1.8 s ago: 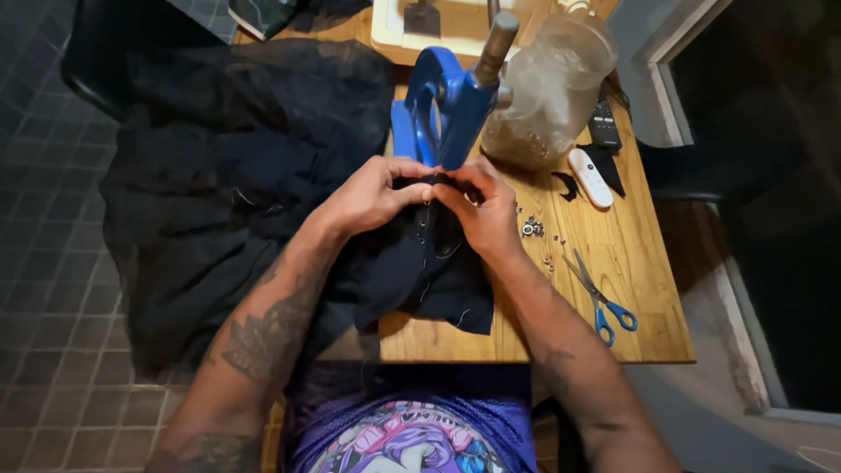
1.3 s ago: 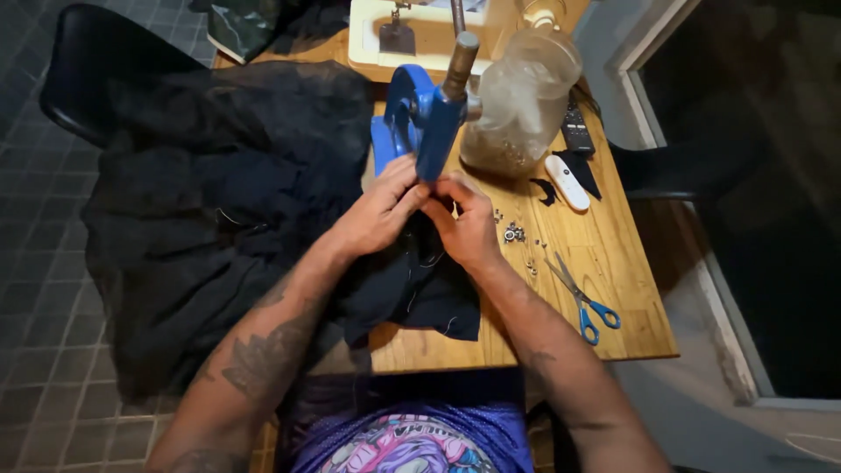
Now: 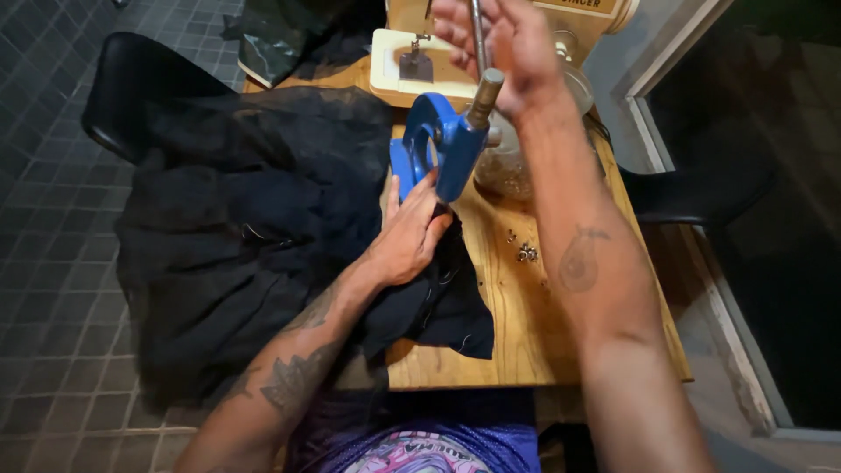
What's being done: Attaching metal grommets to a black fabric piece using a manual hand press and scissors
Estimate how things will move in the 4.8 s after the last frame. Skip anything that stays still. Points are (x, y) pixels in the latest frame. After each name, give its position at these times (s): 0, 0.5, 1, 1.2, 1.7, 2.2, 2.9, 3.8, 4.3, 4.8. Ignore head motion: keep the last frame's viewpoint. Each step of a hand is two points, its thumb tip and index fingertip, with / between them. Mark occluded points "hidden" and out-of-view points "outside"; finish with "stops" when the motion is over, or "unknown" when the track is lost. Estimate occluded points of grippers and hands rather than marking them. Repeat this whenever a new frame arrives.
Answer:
metal lever of blue hand press: (478, 34) (500, 49) (532, 71) (550, 83) (561, 133) (556, 163) (558, 69) (484, 27) stops
left hand: (441, 220)/(454, 198) (443, 219)/(449, 218) (444, 220)/(452, 198) (444, 221)/(447, 211) (442, 221)/(453, 197) (439, 220)/(447, 207) (444, 221)/(443, 210) (452, 225)/(424, 194) (446, 234)/(428, 213) (443, 275)/(443, 260)

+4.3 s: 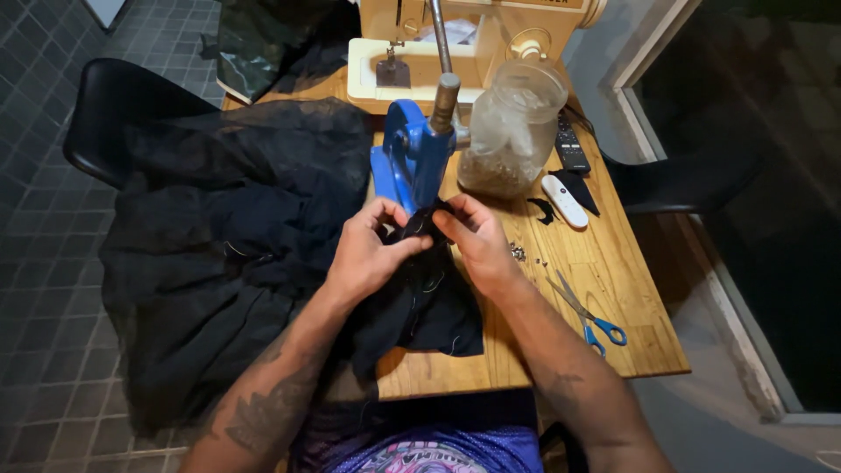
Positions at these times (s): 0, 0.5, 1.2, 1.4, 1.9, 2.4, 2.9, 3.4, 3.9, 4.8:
left hand: (428, 243)/(408, 223) (425, 286)/(424, 271) (410, 337)/(414, 331) (414, 340)/(412, 338) (414, 349)/(435, 326) (437, 341)/(440, 327) (435, 319)/(435, 335) (441, 330)/(438, 342) (438, 329)/(433, 344) (439, 332)/(436, 338)
right hand: (433, 214)/(435, 212) (438, 277)/(455, 265) (438, 372)/(437, 373) (445, 366)/(444, 364) (453, 342)/(441, 328) (452, 330)/(455, 329) (469, 323)/(471, 320) (454, 327)/(455, 327) (450, 328)/(454, 336) (438, 357)/(444, 362)

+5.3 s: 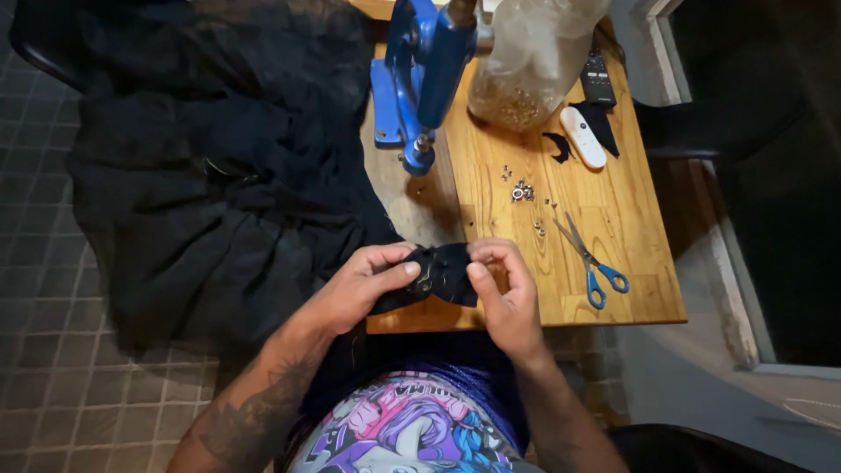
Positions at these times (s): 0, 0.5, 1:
left hand: (422, 268)/(425, 279) (414, 285)/(415, 304) (427, 282)/(428, 296)
right hand: (475, 261)/(475, 259) (450, 294)/(454, 290) (482, 290)/(483, 289)

